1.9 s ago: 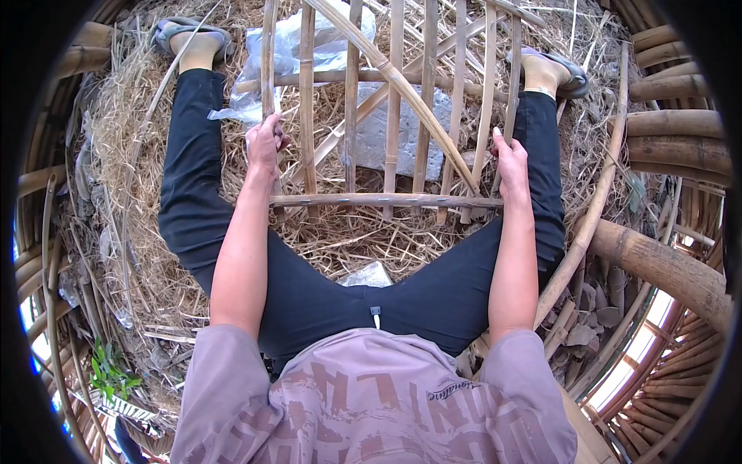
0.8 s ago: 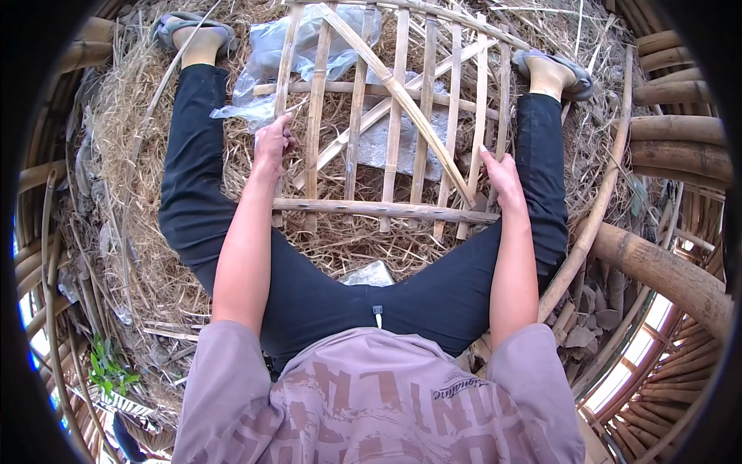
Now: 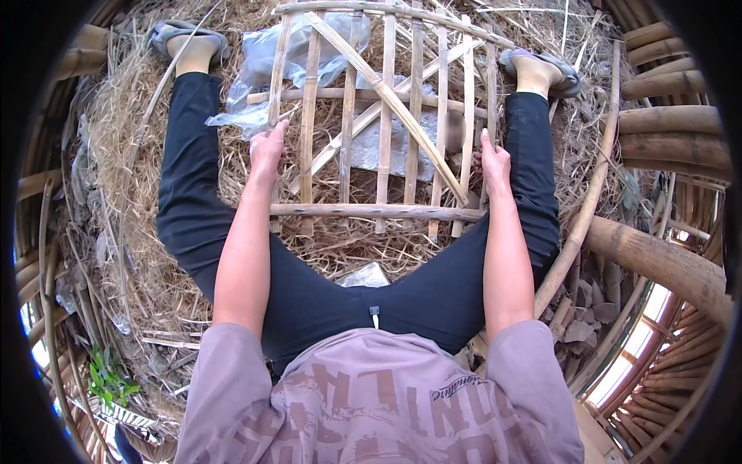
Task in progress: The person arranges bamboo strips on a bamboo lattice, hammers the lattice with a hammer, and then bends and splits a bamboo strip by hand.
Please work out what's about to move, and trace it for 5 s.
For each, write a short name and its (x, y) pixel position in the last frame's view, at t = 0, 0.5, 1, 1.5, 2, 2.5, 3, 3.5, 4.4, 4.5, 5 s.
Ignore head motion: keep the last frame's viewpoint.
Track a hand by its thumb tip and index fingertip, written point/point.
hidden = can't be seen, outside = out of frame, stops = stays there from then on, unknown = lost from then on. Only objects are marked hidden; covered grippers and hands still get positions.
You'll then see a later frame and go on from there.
wooden-handled hammer: hidden hidden hidden hidden hidden hidden hidden hidden (576, 126) (576, 126) (557, 119)
left hand: (286, 123)/(283, 139) (285, 122)/(279, 132) (276, 116)/(279, 132) (276, 115)/(278, 132) (277, 115)/(279, 133) (295, 113)/(272, 105) (351, 150)/(333, 117) (347, 148)/(333, 118) (351, 147)/(337, 120) (353, 147)/(341, 119) (354, 145)/(343, 119)
right hand: (482, 132)/(480, 152) (477, 134)/(482, 153) (481, 131)/(484, 150) (469, 142)/(471, 149) (469, 142)/(473, 154) (479, 139)/(498, 140) (477, 132)/(497, 129) (496, 129)/(501, 131) (620, 186)/(615, 182) (570, 165)/(568, 165) (540, 139)/(550, 141)

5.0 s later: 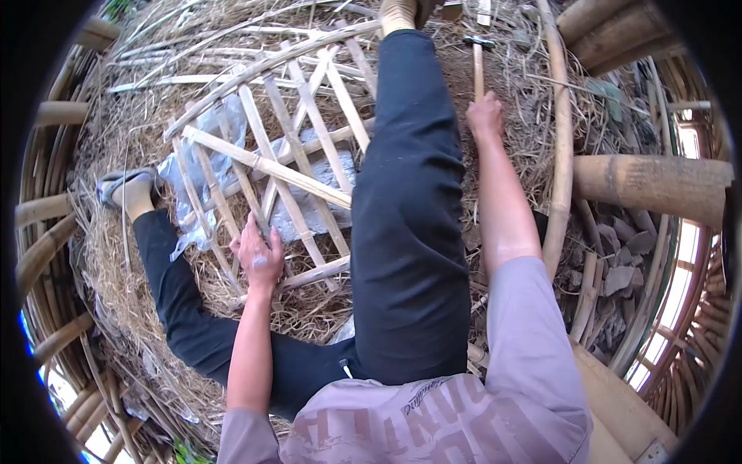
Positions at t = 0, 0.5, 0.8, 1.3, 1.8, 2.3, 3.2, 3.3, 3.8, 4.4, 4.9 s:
bamboo lattice panel: (282, 165) (282, 165) (282, 165) (279, 205) (277, 213) (278, 220) stops
wooden-handled hammer: (479, 72) (488, 44) (520, 29) (586, 177) (552, 167) (630, 357) (664, 125) (589, 75) (358, 67) (348, 92) (331, 86)
left hand: (273, 229)/(251, 212) (271, 231)/(248, 214) (271, 236)/(247, 217) (269, 276)/(243, 256) (266, 279)/(242, 258) (262, 283)/(239, 262) (315, 190)/(272, 164) (318, 172)/(272, 148) (322, 161)/(281, 133) (330, 161)/(286, 129) unknown
right hand: (475, 103)/(488, 99) (498, 75)/(492, 83) (537, 80)/(514, 54) (550, 181)/(550, 166) (524, 169)/(521, 163) (616, 318)/(627, 328) (652, 143)/(621, 105) (595, 93)/(571, 67) (372, 76)/(374, 69) (373, 95)/(380, 90) (363, 98)/(371, 93)

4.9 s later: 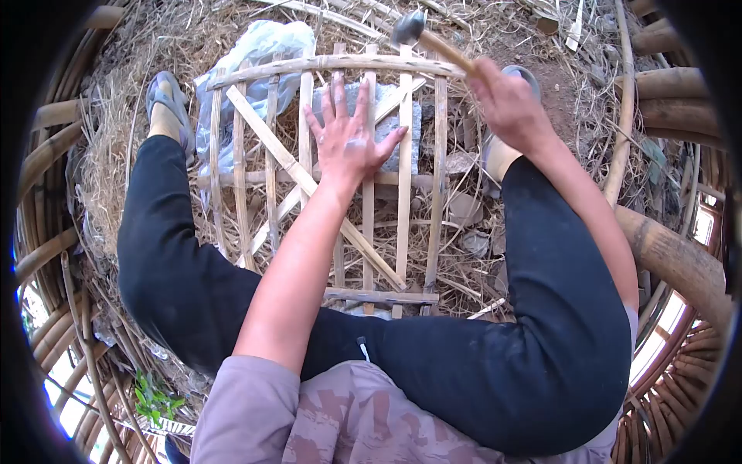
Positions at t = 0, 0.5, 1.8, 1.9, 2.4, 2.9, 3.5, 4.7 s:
wooden-handled hammer: (450, 56) (462, 57) (450, 86) (450, 82) (441, 91) (442, 101) (449, 84) (458, 94)
right hand: (473, 81)/(480, 79) (477, 81)/(486, 79) (473, 108)/(479, 98) (470, 107)/(477, 98) (465, 107)/(474, 102) (469, 113)/(477, 106) (471, 103)/(480, 99) (478, 113)/(484, 104)

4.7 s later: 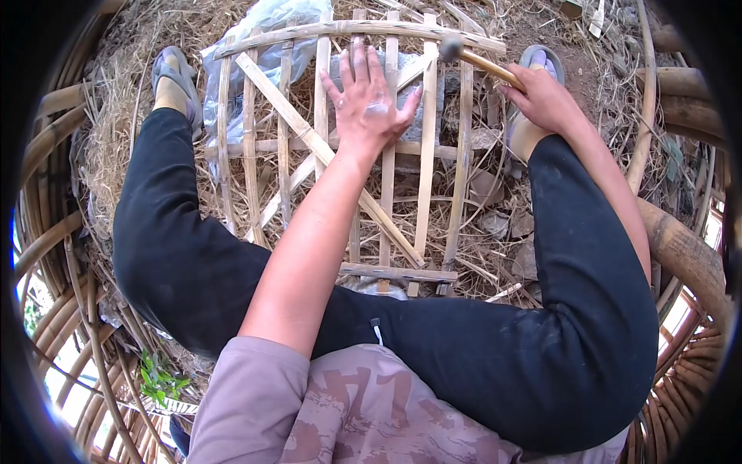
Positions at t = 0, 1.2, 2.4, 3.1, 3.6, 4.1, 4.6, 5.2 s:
bamboo lattice panel: (340, 145) (338, 143) (339, 145) (340, 145) (338, 142) (346, 185) stops
wooden-handled hammer: (485, 66) (482, 66) (484, 66) (485, 66) (488, 68) (495, 70) (509, 57) (511, 66)
left hand: (419, 91)/(368, 49) (413, 89)/(370, 49) (411, 90)/(370, 50) (410, 89)/(370, 50) (409, 90)/(369, 51) (391, 89)/(345, 62) (212, 336)/(203, 336) (240, 334)/(244, 340)
right hand: (506, 88)/(511, 79) (504, 85)/(511, 81) (503, 87)/(509, 82) (502, 86)/(509, 82) (502, 87)/(512, 82) (506, 89)/(512, 85) (518, 82)/(526, 79) (518, 87)/(530, 94)

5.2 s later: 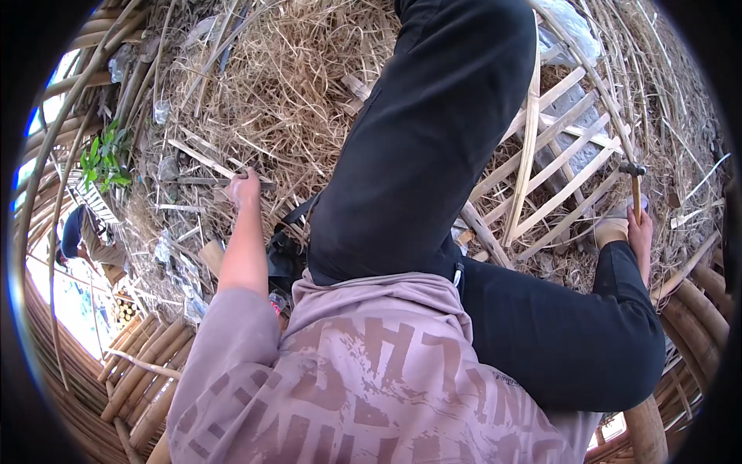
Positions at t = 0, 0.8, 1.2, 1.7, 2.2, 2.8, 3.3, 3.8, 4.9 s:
short pale bamboo strip: (206, 160) (206, 160) (212, 165) (211, 173) (202, 177) stops
left hand: (251, 170)/(246, 179) (239, 174)/(236, 178) (233, 176)/(231, 179) (223, 191)/(222, 194) (266, 194)/(262, 181) (263, 207)/(262, 191) (256, 236)/(259, 216) (238, 201)/(233, 191) (254, 173)/(252, 178)

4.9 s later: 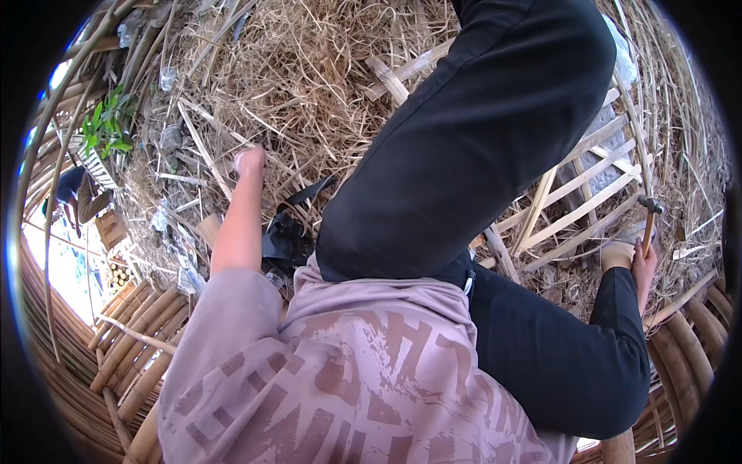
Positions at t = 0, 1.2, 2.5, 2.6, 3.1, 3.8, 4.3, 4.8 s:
long bamboo strip: (230, 135) (204, 141) (176, 135) (194, 115) (309, 43) (290, 61) (301, 142) (255, 158)
left hand: (260, 149)/(258, 154) (233, 155)/(234, 152) (220, 116)/(215, 147) (247, 95)/(239, 129) (331, 55)/(316, 67) (280, 88)/(278, 90) (261, 135)/(259, 135) (210, 143)/(218, 140)

